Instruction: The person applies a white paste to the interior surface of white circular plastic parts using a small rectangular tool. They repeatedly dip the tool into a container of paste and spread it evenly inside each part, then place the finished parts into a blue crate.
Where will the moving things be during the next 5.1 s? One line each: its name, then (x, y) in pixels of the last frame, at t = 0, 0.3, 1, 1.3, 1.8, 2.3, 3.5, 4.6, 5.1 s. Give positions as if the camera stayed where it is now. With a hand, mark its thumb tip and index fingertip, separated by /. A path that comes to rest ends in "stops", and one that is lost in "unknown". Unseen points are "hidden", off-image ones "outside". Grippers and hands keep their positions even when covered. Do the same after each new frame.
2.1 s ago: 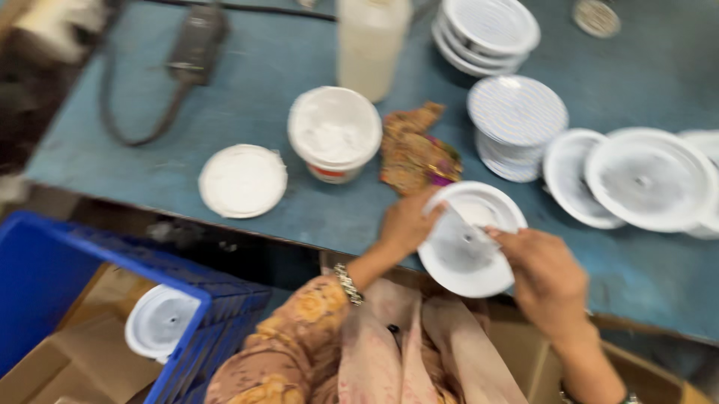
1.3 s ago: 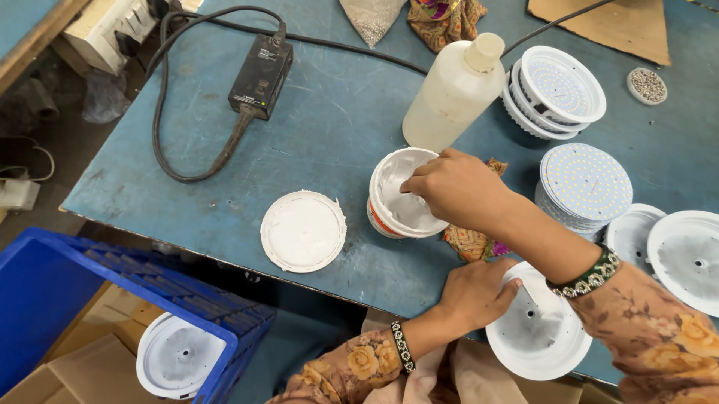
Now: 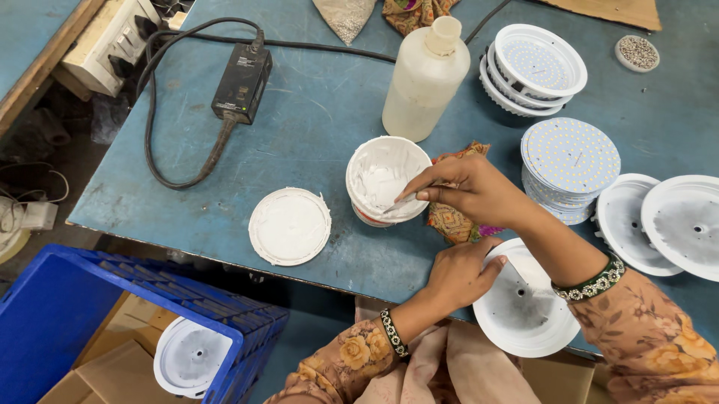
small rectangular metal scraper: (404, 202) (440, 154) (486, 159) (582, 207) (629, 278) hidden (529, 306) (524, 325) (524, 276)
white round plastic housing: (525, 296) (524, 295) (521, 295) (523, 301) (538, 307) (538, 307) (513, 296) (509, 296) (506, 291)
left hand: (503, 257)/(499, 246) (501, 257)/(496, 241) (497, 259)/(490, 241) (490, 269)/(489, 248) outside outside (487, 259)/(485, 246) (482, 257)/(479, 245) (481, 254)/(479, 243)
right hand: (419, 197)/(407, 191) (446, 156)/(438, 147) (505, 156)/(495, 147) (605, 210)/(592, 199) (652, 290)/(642, 268) (632, 299)/(624, 285) (551, 344)/(535, 312) (535, 363)/(528, 330) (554, 292)/(533, 277)

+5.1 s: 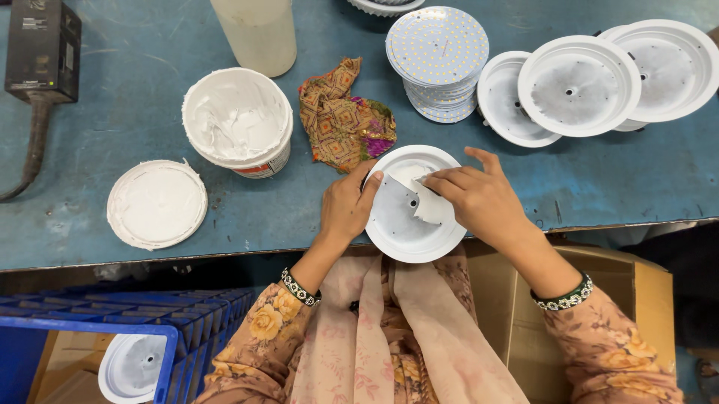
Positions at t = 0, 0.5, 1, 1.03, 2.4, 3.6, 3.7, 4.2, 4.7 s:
small rectangular metal scraper: (422, 182) (432, 220) (390, 191) (393, 196) (444, 170) (434, 226) (446, 216) (431, 231) (436, 225)
white round plastic housing: (415, 203) (417, 205) (414, 203) (413, 203) (411, 193) (431, 194) stops
left hand: (378, 172)/(378, 163) (378, 174)/(378, 164) (373, 170)/(376, 163) (373, 170)/(376, 162) (366, 167)/(367, 158) (392, 175)/(385, 166) stops
right hand: (453, 189)/(429, 180) (457, 238)/(432, 219) (404, 213)/(386, 192) (401, 219)/(383, 198) (466, 180)/(458, 164) (456, 247)/(442, 224) (470, 230)/(455, 209) (453, 252)/(436, 227) (464, 241)/(448, 223)

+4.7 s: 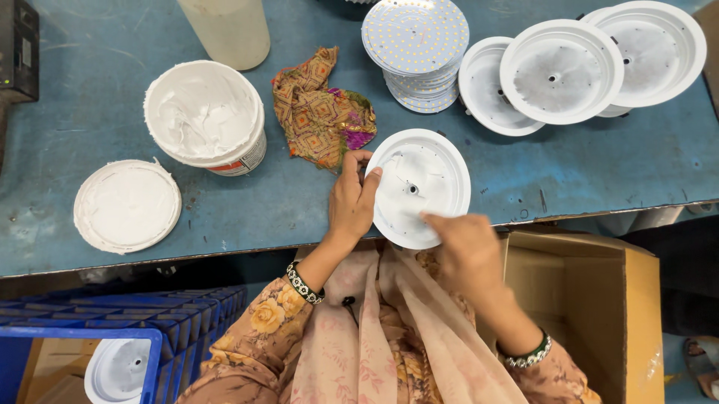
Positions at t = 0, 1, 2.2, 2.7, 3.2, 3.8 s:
small rectangular metal scraper: (422, 217) (502, 193) (426, 218) (427, 261) (438, 233) (429, 258)
round LED circuit board: (415, 34) (423, 26) (402, 202) (390, 194) (404, 214) (392, 209)
left hand: (376, 171)/(369, 162) (449, 77)/outside (393, 257)/(391, 132) (402, 237)/(360, 130) (348, 180)/(434, 171) (342, 168)/(404, 155)
right hand: (451, 233)/(434, 214) (516, 201)/(515, 194) (453, 239)/(443, 220) (446, 277)/(439, 265) (458, 254)/(450, 240) (449, 284)/(441, 272)

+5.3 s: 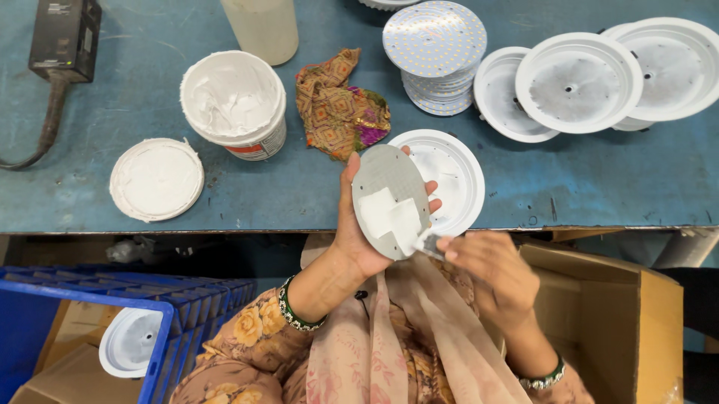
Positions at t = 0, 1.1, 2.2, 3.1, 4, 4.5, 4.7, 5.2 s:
small rectangular metal scraper: (433, 244) (396, 225) (395, 164) (264, 88) (317, 166) (330, 159) (334, 157) (323, 164)
round LED circuit board: (390, 201) (374, 197) (357, 206) (254, 213) (275, 206) (301, 214) (308, 211) (317, 187)
left hand: (347, 158)/(407, 151) (335, 203)/(354, 138) (306, 174)/(373, 149) (198, 196)/(258, 159) (218, 216)/(269, 142) (262, 257)/(306, 140) (275, 255)/(311, 138) (297, 216)/(310, 123)
right hand: (467, 254)/(452, 248) (430, 242)/(418, 225) (426, 182)/(416, 166) (263, 87)/(259, 86) (347, 170)/(335, 155) (358, 171)/(346, 152) (359, 171)/(350, 151) (351, 190)/(338, 168)

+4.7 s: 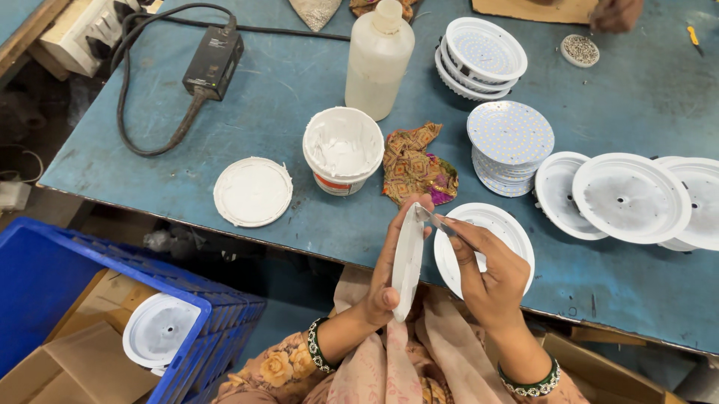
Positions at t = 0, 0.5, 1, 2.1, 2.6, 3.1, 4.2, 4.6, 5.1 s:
small rectangular metal scraper: (433, 219) (421, 223) (433, 204) (443, 240) (451, 218) (455, 218) (412, 258) (475, 259) (589, 281)
round LED circuit board: (408, 261) (419, 229) (420, 220) (453, 228) (472, 239) (454, 231) (421, 226) (434, 230) (538, 262)
left hand: (389, 296)/(411, 196) (404, 265)/(408, 183) (382, 245)/(421, 191) (394, 230)/(435, 194) (420, 258)/(443, 196) (402, 248)/(432, 189) (379, 228)/(419, 187) (366, 205)/(434, 189) (520, 307)/(538, 234)
right hand: (452, 237)/(449, 218) (441, 250)/(437, 231) (457, 225)/(455, 207) (471, 263)/(463, 246) (471, 256)/(466, 233) (471, 242)/(470, 224) (431, 285)/(429, 268) (500, 279)/(503, 266) (606, 291)/(603, 284)

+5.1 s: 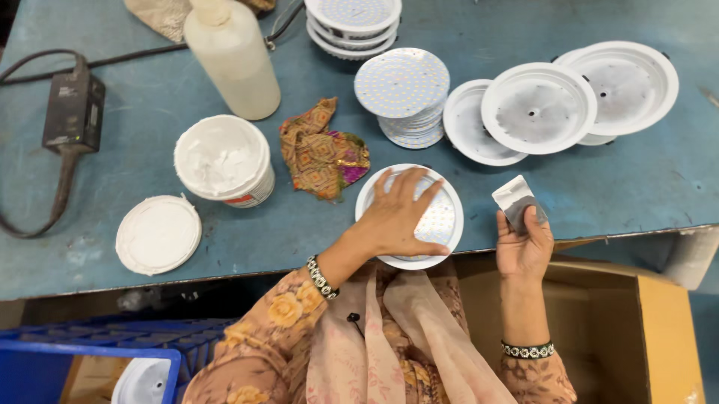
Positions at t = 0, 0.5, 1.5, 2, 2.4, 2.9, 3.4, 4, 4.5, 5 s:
small rectangular metal scraper: (519, 203) (508, 194) (514, 189) (526, 191) (597, 206) (267, 126) (213, 154) (223, 162) (254, 100) (400, 128)
white round plastic housing: (409, 215) (405, 218) outside outside hidden hidden hidden hidden hidden hidden
round LED circuit board: (413, 215) (432, 213) outside outside hidden hidden hidden hidden hidden hidden
white round plastic housing: (538, 108) (538, 108) (538, 108) (540, 101) (468, 168) (416, 196) stops
left hand: (449, 256)/(443, 179) (364, 205)/(352, 196) (336, 38)/(313, 40) (520, 135)/(531, 127) (432, 206)/(447, 205) (298, 235)/(290, 219) (286, 223)/(243, 196) (286, 223)/(244, 195) (292, 224)/(251, 196) (315, 234)/(309, 212)
right hand: (535, 207)/(533, 201) (523, 199)/(520, 191) (529, 193)/(525, 186) (544, 193)/(540, 187) (606, 209)/(604, 202) (302, 125)/(289, 114) (220, 158)/(212, 162) (238, 149)/(225, 147) (271, 94)/(259, 92) (417, 125)/(410, 115)

